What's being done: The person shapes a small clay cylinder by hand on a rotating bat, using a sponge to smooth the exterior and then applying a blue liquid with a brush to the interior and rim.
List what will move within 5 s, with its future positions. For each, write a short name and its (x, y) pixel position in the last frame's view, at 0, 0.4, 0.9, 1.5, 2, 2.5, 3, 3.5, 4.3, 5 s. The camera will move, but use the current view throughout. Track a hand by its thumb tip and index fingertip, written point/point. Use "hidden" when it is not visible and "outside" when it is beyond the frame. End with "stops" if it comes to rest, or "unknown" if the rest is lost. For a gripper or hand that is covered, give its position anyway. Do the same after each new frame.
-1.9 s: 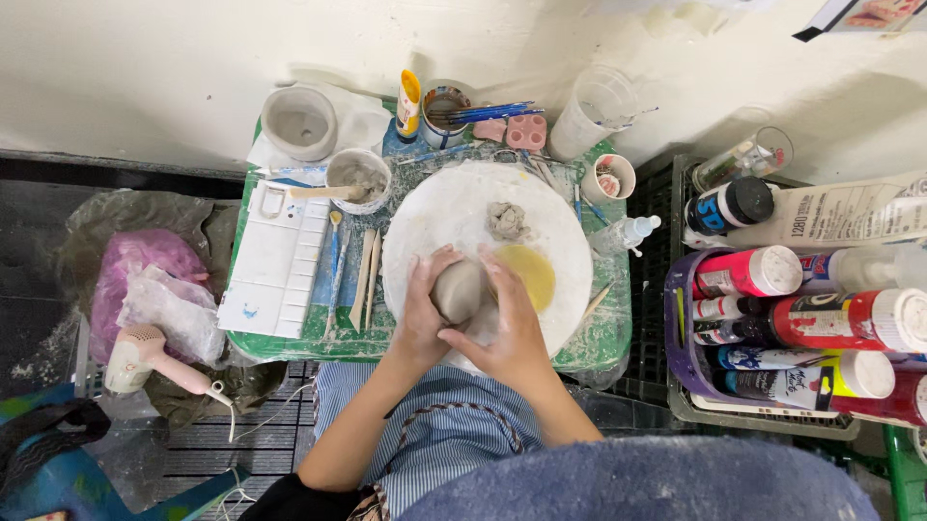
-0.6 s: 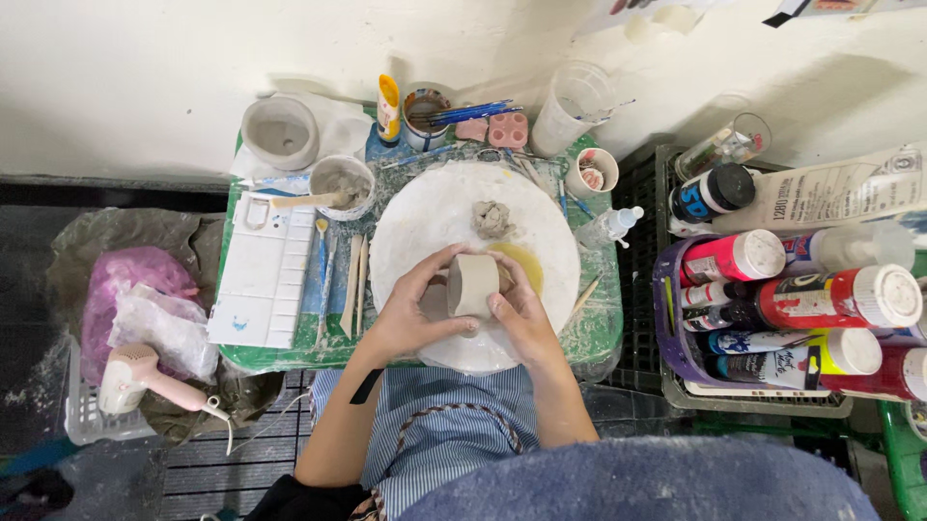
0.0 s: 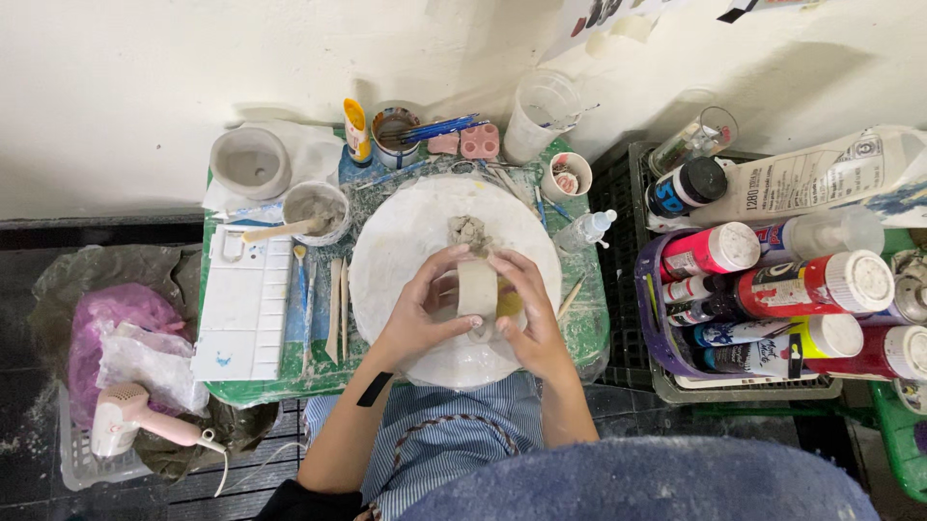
round yellow sponge: (508, 297) (508, 297) (508, 297) (508, 297) (508, 297) (508, 297) (508, 297) (508, 297) (536, 279) (488, 298)
right hand: (496, 322)/(493, 264) (508, 322)/(494, 274) (512, 325)/(496, 287) (489, 335)/(471, 296) (492, 333)/(475, 294) (505, 317)/(483, 269) (513, 316)/(495, 278) (506, 290)/(504, 253) (534, 284)/(537, 262) (502, 319)/(493, 311)

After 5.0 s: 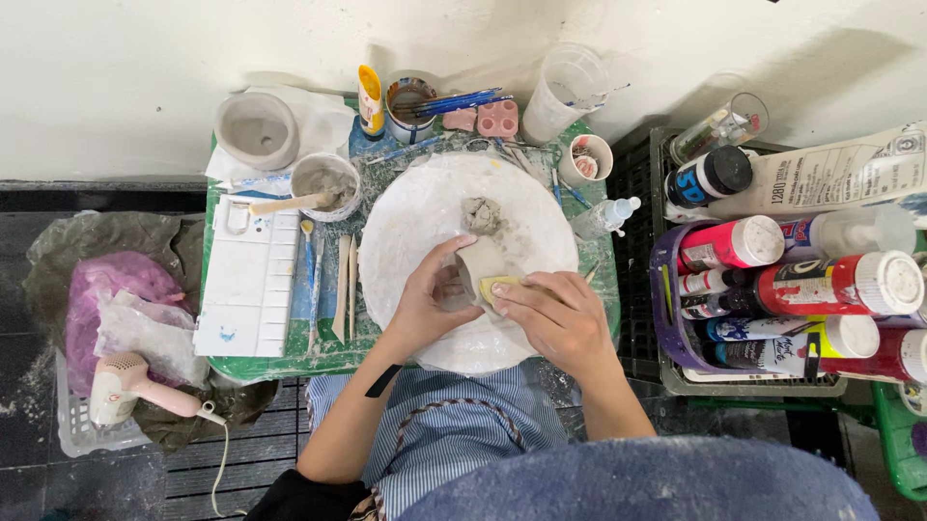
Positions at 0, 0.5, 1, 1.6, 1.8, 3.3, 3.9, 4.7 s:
round yellow sponge: (500, 289) (500, 283) (514, 285) (567, 258) (547, 249) (493, 285) (499, 283) (508, 294)
right hand: (512, 310)/(503, 301) (517, 296)/(516, 292) (526, 302)/(519, 303) (568, 257)/(590, 223) (552, 253)/(586, 218) (514, 292)/(503, 278) (512, 297)/(498, 291) (521, 313)/(507, 316)

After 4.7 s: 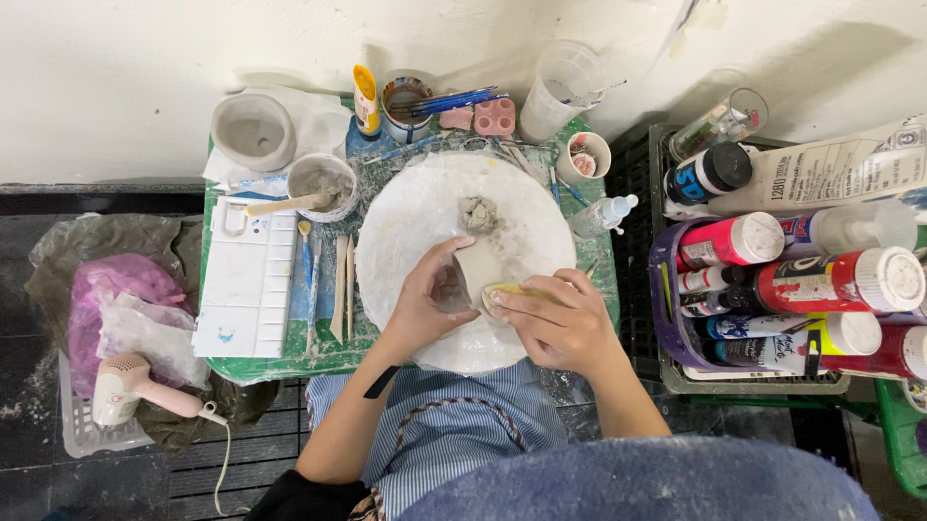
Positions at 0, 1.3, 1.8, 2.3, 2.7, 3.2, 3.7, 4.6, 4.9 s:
small gray clay cup with handle: (479, 269) (470, 262) (469, 261) (470, 270) (458, 275) (433, 261) (436, 261) (442, 276) (434, 293)
round yellow sponge: (505, 295) (532, 267) stops
left hand: (481, 314)/(472, 240) (479, 305)/(453, 230) (481, 303)/(452, 229) (489, 307)/(458, 237) (483, 312)/(452, 243) (466, 289)/(426, 229) (473, 290)/(424, 228) (479, 294)/(428, 237) (468, 324)/(414, 256)
right hand: (519, 313)/(505, 316) (486, 314)/(492, 299) (483, 311)/(497, 293) (497, 298)/(506, 280) (494, 295)/(503, 272) (461, 319)/(476, 270) (466, 313)/(475, 272) (470, 312)/(472, 272) (467, 323)/(466, 288)

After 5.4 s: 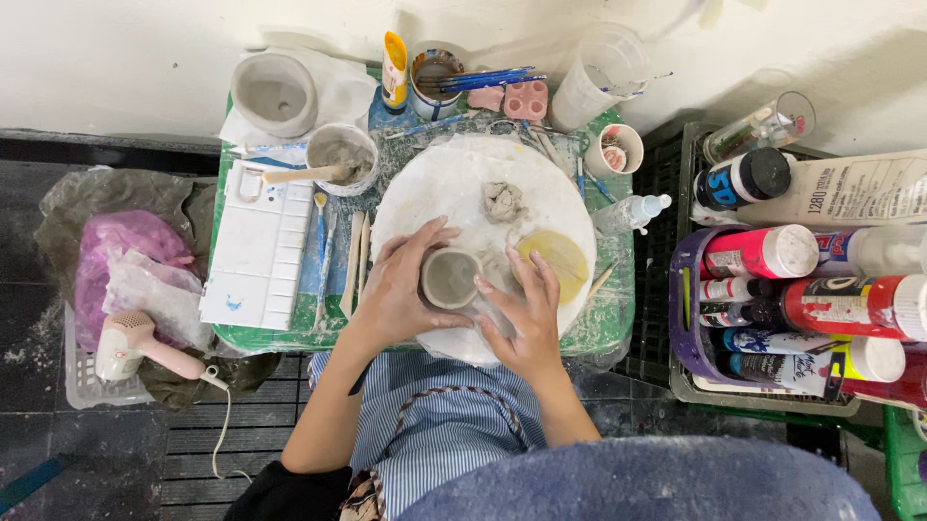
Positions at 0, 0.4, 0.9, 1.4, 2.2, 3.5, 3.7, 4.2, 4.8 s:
left hand: (469, 326)/(442, 221) (466, 325)/(436, 220) (460, 305)/(437, 221) (462, 323)/(438, 223) (478, 319)/(440, 231) (474, 321)/(440, 240) (473, 321)/(436, 232) stops
right hand: (481, 319)/(482, 285) (454, 314)/(469, 269) (425, 322)/(441, 280) (453, 320)/(460, 284) (456, 314)/(472, 278) (451, 273)/(424, 220) (466, 276)/(460, 247) (443, 339)/(451, 280) (452, 337)/(455, 280)

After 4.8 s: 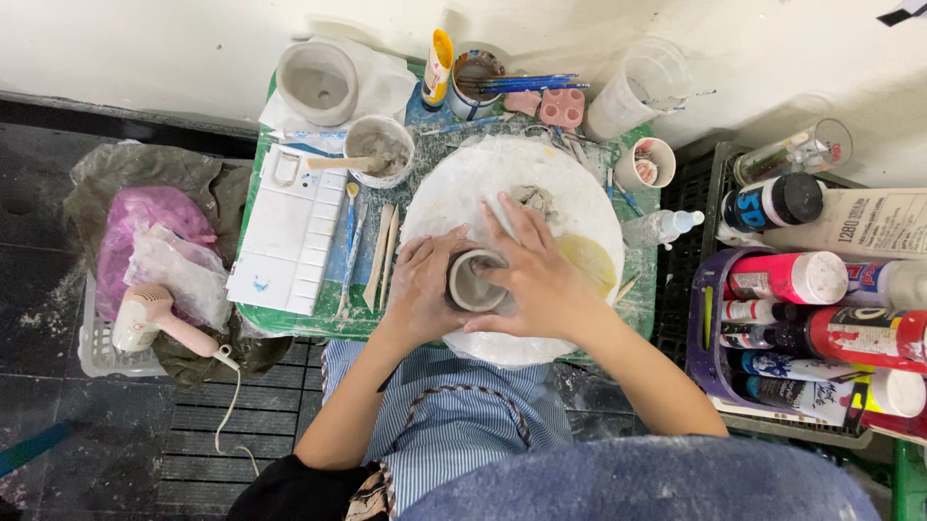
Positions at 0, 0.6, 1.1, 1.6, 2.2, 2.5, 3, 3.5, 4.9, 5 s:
small gray clay cup with handle: (478, 281) (477, 280) (476, 278) (538, 296) (545, 289) (543, 287) (547, 290) stops
left hand: (491, 317)/(463, 229) (492, 315)/(464, 229) (497, 320)/(467, 230) (528, 350)/(512, 260) (533, 340)/(525, 262) (531, 336)/(522, 260) (535, 340)/(533, 263) (534, 340)/(534, 263) (514, 320)/(508, 271) (499, 313)/(495, 267)
right hand: (475, 334)/(482, 279) (483, 332)/(496, 293) (491, 297)/(495, 279) (583, 305)/(568, 286) (543, 302)/(552, 286) (535, 302)/(540, 287) (573, 281)/(589, 251) (562, 276)/(555, 229) (604, 266)/(609, 246) (604, 266)/(611, 247)

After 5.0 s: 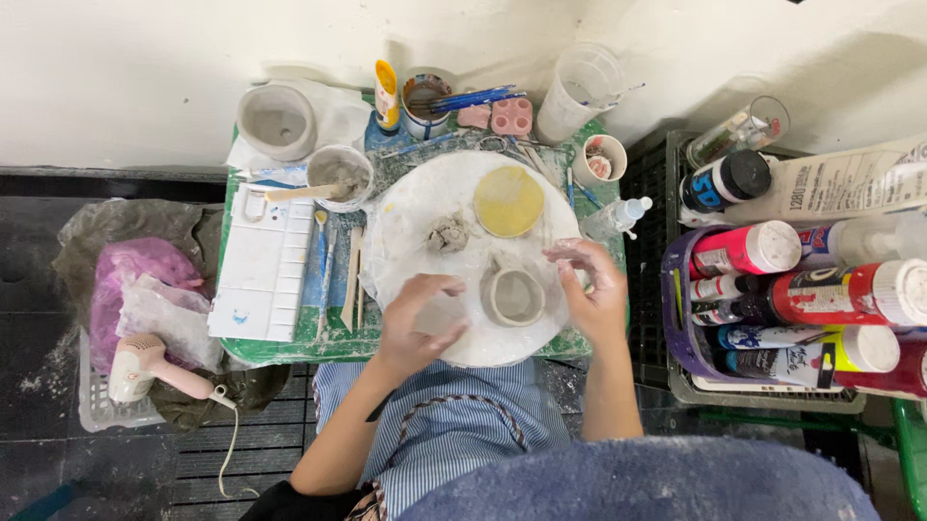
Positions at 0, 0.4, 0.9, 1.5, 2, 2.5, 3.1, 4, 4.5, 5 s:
thin blue-handled paintbrush: (610, 97) (610, 97) (612, 97) (637, 88) (378, 160) (374, 156) (476, 188) (570, 302) (583, 316) (560, 317)
left hand: (465, 321)/(454, 278) (461, 297)/(454, 264) (459, 286)/(449, 249) (458, 286)/(449, 250) (445, 279)/(428, 241) (445, 280)/(428, 242) (449, 287)/(439, 253) (465, 293)/(462, 266) stops
right hand: (562, 264)/(565, 245) (595, 190)/(614, 160) (626, 97)/(623, 92) (702, 92)/(708, 83) (392, 150)/(380, 141) (378, 154)/(361, 145) (545, 187)/(530, 182) (576, 305)/(592, 302) (591, 324)/(607, 318) (570, 330)/(572, 323)

